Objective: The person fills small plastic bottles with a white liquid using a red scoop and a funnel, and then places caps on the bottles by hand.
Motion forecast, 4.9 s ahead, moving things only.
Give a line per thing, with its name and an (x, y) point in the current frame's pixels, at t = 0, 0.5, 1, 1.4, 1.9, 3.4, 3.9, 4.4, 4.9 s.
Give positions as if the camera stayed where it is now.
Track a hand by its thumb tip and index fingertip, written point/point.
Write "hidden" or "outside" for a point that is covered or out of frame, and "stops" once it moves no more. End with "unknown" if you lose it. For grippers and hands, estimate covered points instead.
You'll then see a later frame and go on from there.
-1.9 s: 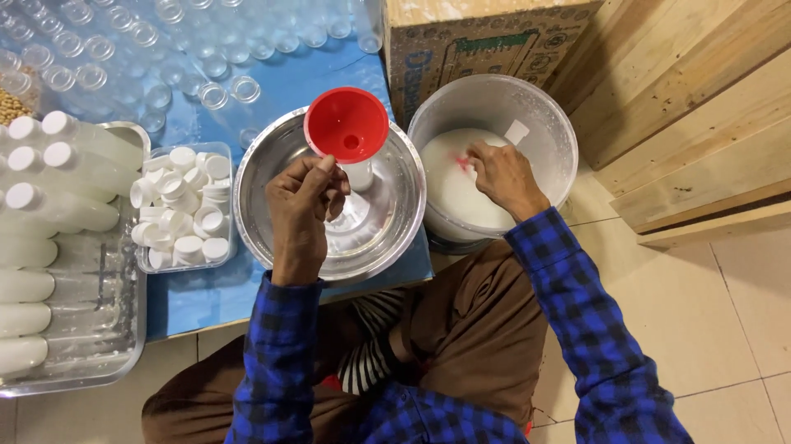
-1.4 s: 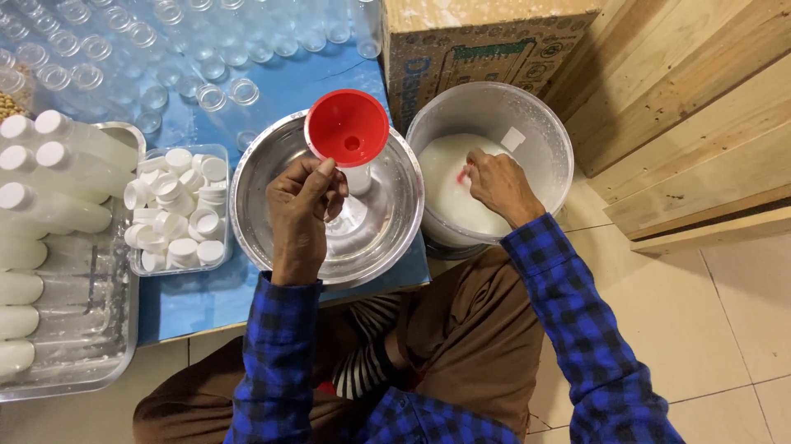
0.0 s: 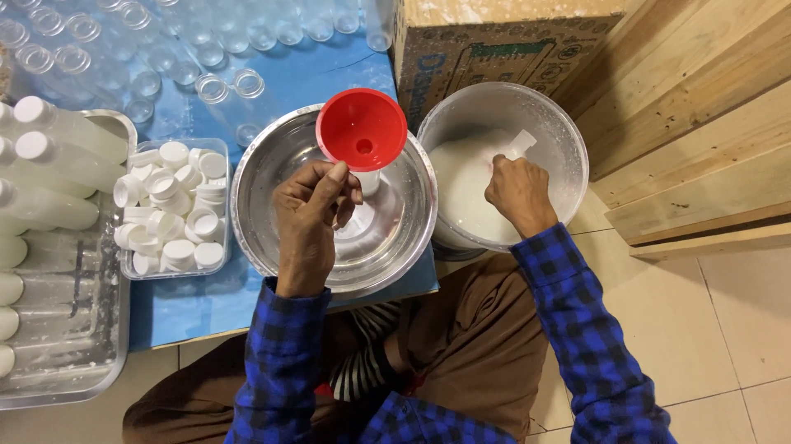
red plastic scoop: (491, 166) (484, 153) (477, 160) (471, 166) (473, 157) (429, 134) (392, 168) (494, 159) (476, 166)
red plastic funnel: (361, 130) (364, 132) (371, 138) (368, 143) (370, 142) (371, 150) (367, 153) (371, 147) (371, 147)
left hand: (338, 163)/(347, 180) (339, 167)/(348, 184) (347, 170)/(355, 191) (347, 177)/(355, 196) (349, 176)/(356, 194) stops
right hand: (500, 174)/(499, 173) (500, 167)/(498, 161) (488, 182)/(488, 182) (491, 172)/(487, 169) (499, 160)/(496, 160) (512, 160)/(503, 150) (474, 211)/(440, 206) (528, 170)/(526, 165) (502, 172)/(497, 167)

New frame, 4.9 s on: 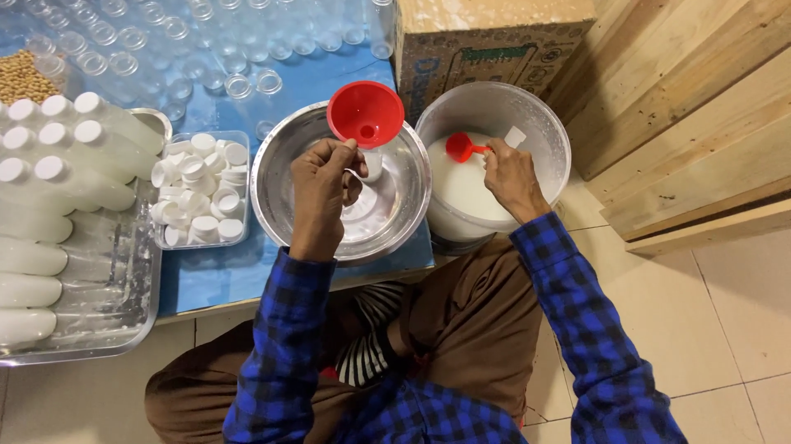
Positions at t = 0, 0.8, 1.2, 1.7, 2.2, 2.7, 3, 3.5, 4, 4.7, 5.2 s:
red plastic scoop: (465, 148) (465, 137) (433, 82) (376, 115) (471, 125) (458, 147) (458, 149) (467, 138) (421, 88) (377, 110) (464, 141)
right hand: (488, 152)/(484, 148) (511, 136)/(502, 131) (513, 88)/(507, 79) (439, 143)/(410, 138) (503, 130)/(502, 125) (482, 147)/(479, 142) (481, 148)/(479, 144) (513, 138)/(502, 135) (502, 96)/(497, 85) (446, 143)/(430, 137) (493, 143)/(491, 137)

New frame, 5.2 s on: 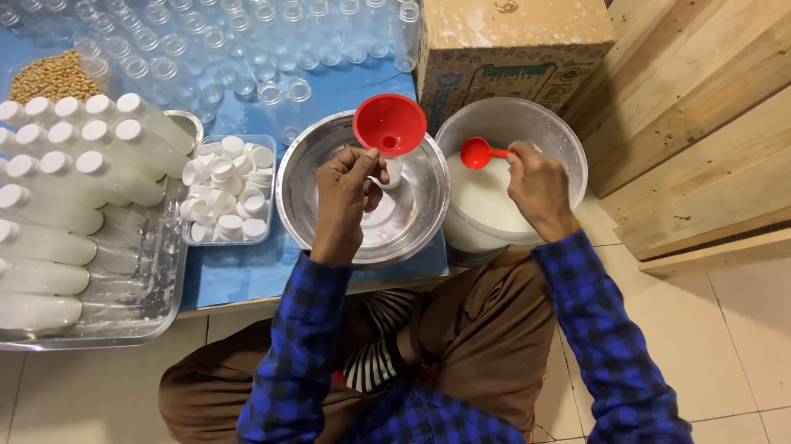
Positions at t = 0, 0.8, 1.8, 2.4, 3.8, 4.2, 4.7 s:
red plastic scoop: (482, 153) (473, 161) (405, 126) (486, 154) (471, 87) (405, 115) (418, 85)
right hand: (510, 156)/(509, 150) (509, 159)/(503, 156) (467, 157)/(444, 151) (513, 156)/(511, 150) (556, 92)/(549, 85) (461, 145)/(444, 135) (494, 146)/(475, 132)

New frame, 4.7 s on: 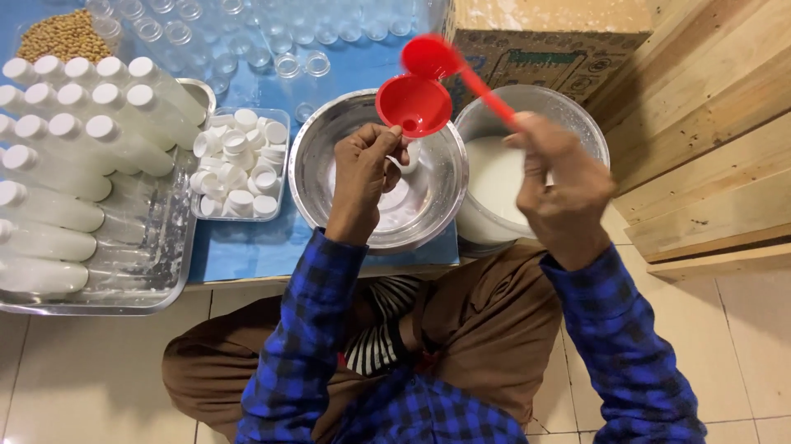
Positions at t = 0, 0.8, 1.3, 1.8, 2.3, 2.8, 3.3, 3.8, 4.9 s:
red plastic scoop: (450, 64) (497, 152) (501, 149) (511, 81) (436, 102) (485, 68) (507, 152) (502, 159) (525, 140)
right hand: (526, 134)/(507, 118) (521, 152)/(518, 149) (528, 149)/(525, 146) (597, 97)/(592, 89) (491, 138)/(472, 126) (554, 125)/(547, 110) (532, 155)/(531, 149) (530, 158)/(528, 154) (562, 139)/(558, 136)

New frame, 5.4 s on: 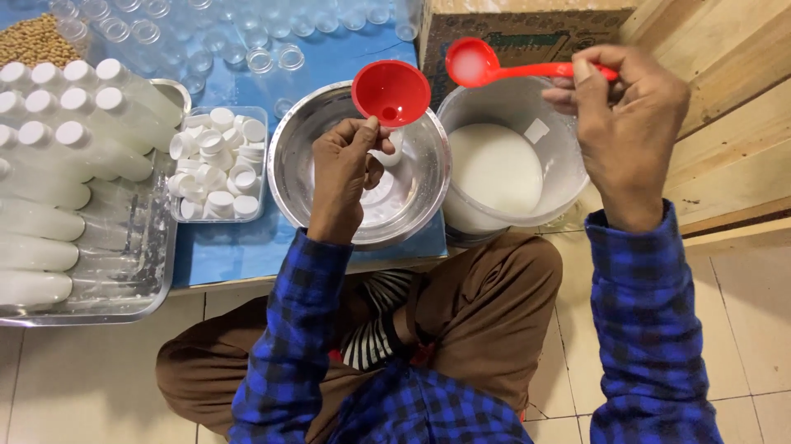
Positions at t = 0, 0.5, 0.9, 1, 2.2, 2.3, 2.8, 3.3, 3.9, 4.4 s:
red plastic scoop: (492, 69) (405, 83) (421, 59) (462, 48) (503, 105) (502, 83) (403, 84) (405, 85) (490, 127) (486, 147)
right hand: (578, 65)/(573, 62) (473, 129)/(455, 107) (502, 120)/(486, 108) (528, 105)/(522, 90) (569, 102)/(563, 98) (579, 88)/(574, 81) (466, 128)/(448, 102) (470, 131)/(444, 122) (524, 132)/(524, 124) (507, 147)/(507, 139)

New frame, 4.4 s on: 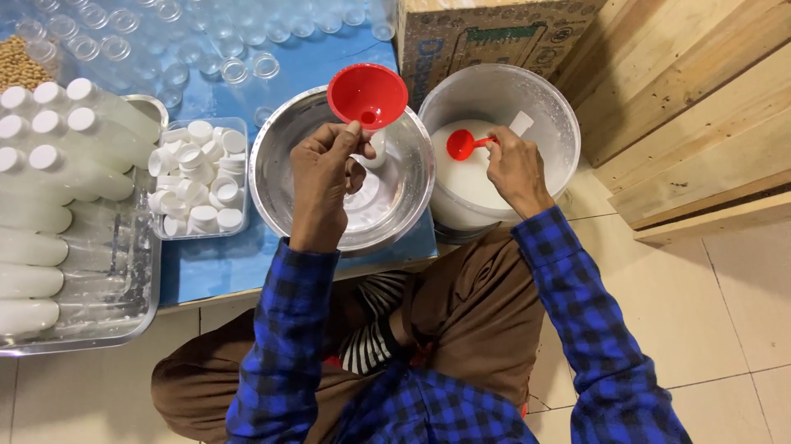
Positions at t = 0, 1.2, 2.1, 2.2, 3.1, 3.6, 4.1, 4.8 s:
red plastic scoop: (467, 144) (416, 62) (467, 85) (472, 119) (473, 133) (405, 66) (433, 51) (470, 147)
right hand: (488, 142)/(488, 135) (494, 90)/(496, 72) (514, 108)/(511, 97) (506, 120)/(506, 113) (511, 129)/(508, 127) (477, 103)/(469, 78) (501, 105)/(494, 90) (493, 143)/(491, 139)

